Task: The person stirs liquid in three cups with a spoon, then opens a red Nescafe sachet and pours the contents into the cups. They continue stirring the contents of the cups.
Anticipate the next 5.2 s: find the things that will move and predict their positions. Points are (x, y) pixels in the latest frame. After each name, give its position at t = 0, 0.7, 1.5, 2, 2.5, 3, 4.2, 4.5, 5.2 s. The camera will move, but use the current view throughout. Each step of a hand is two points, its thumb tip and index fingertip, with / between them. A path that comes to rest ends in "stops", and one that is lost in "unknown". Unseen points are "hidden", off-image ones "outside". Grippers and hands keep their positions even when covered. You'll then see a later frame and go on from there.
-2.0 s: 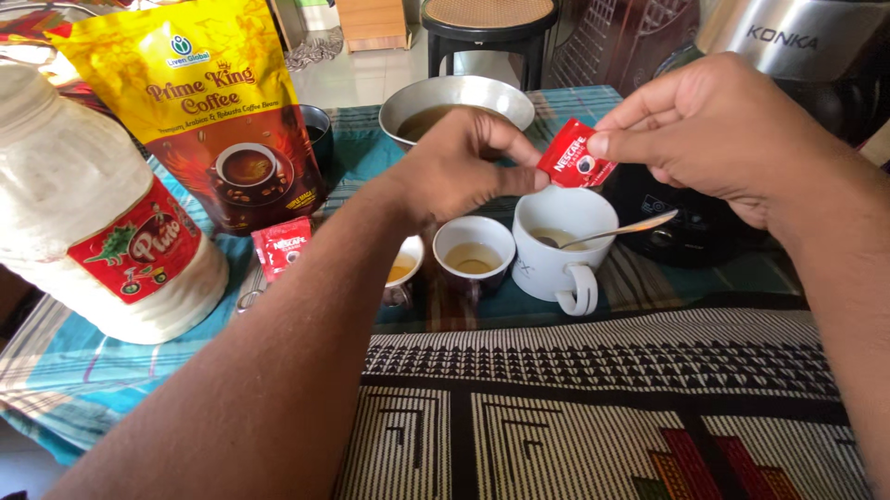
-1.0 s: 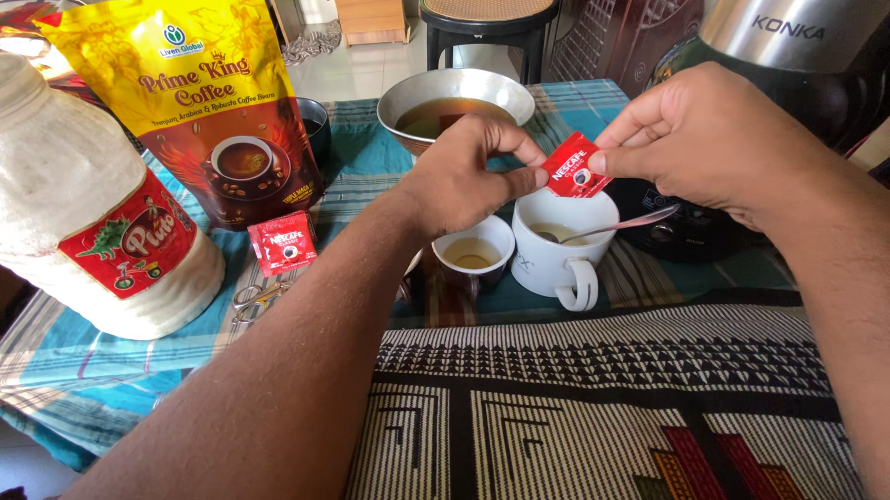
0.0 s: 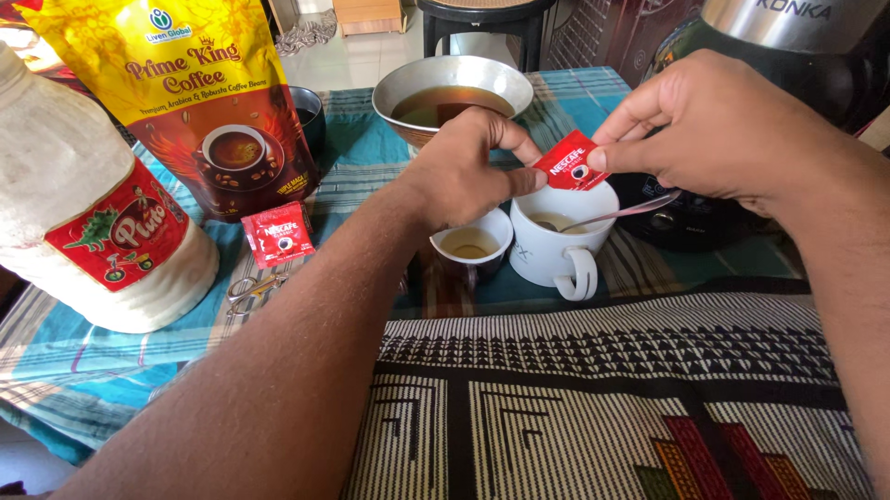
red Nescafe sachet: (572, 164) (574, 172) (575, 166) (577, 160) (583, 113) (584, 65) (473, 184) (476, 186) (443, 164)
left hand: (547, 185)/(543, 179) (547, 191)/(544, 184) (547, 194)/(545, 186) (538, 177)/(533, 172) (313, 103)/(319, 102) (321, 126)/(328, 131) (460, 203)/(458, 204) (463, 209)/(459, 207) (431, 182)/(428, 194)
right hand: (588, 161)/(585, 150) (593, 174)/(592, 157) (601, 168)/(603, 156) (595, 162)/(598, 150) (615, 120)/(617, 115) (607, 78)/(606, 74) (497, 185)/(494, 172) (501, 186)/(500, 174) (479, 162)/(479, 139)

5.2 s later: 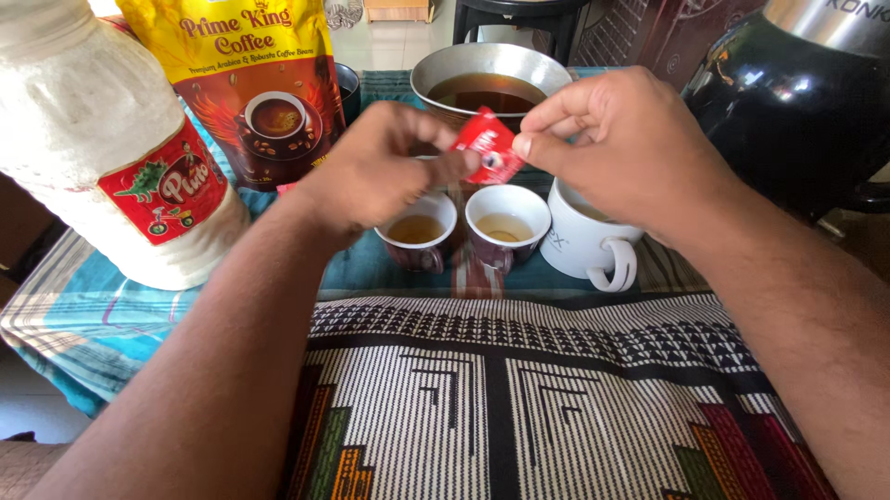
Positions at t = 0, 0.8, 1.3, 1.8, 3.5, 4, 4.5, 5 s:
red Nescafe sachet: (487, 147) (417, 165) (420, 168) (425, 167) (430, 146) (430, 146) (422, 140) (416, 140)
left hand: (473, 164)/(468, 176) (399, 189)/(402, 184) (398, 194)/(405, 189) (402, 191)/(412, 186) (406, 167)/(415, 169) (403, 167)/(413, 168) (399, 162)/(408, 163) (397, 162)/(404, 163)
right hand: (525, 146)/(524, 124) (440, 181)/(441, 179) (445, 182)/(449, 174) (451, 181)/(453, 170) unknown

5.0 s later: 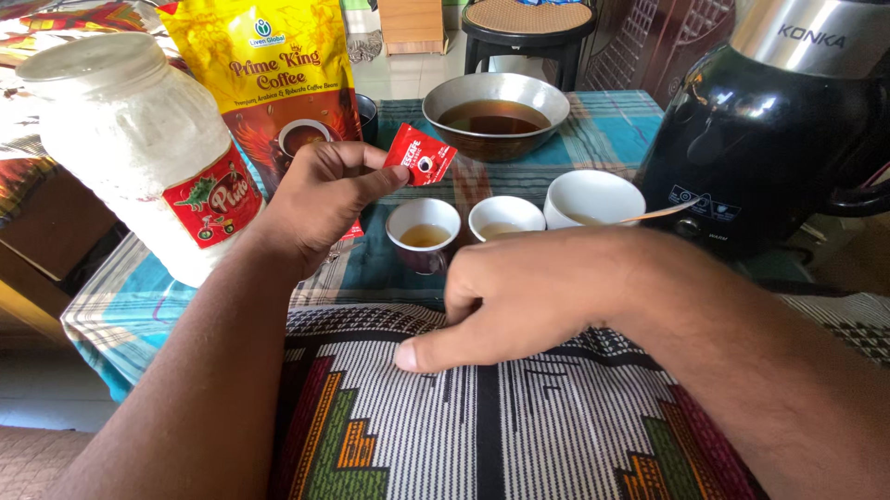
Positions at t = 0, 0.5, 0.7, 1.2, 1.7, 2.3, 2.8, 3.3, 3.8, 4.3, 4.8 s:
red Nescafe sachet: (420, 156) (422, 159) (422, 158) (425, 165) (431, 176) (492, 160) (514, 170) (516, 170) (522, 170) (585, 161) (601, 158)
left hand: (404, 175)/(410, 176) (404, 180)/(410, 182) (401, 182)/(407, 180) (407, 185)/(414, 186) (416, 197)/(421, 195) (474, 183)/(474, 185) (494, 196)/(492, 196) (501, 205)/(492, 205) (497, 195)/(491, 194) (562, 188)/(552, 186) (580, 181)/(576, 177)
right hand: (405, 368)/(521, 361) (446, 338)/(504, 325) (450, 321)/(531, 300) (455, 168)/(468, 144) (445, 187)/(452, 185) (508, 170)/(513, 166) (525, 180)/(527, 173) (533, 174)/(536, 161) (541, 184)/(542, 174) (613, 162)/(616, 151) (624, 162)/(630, 144)

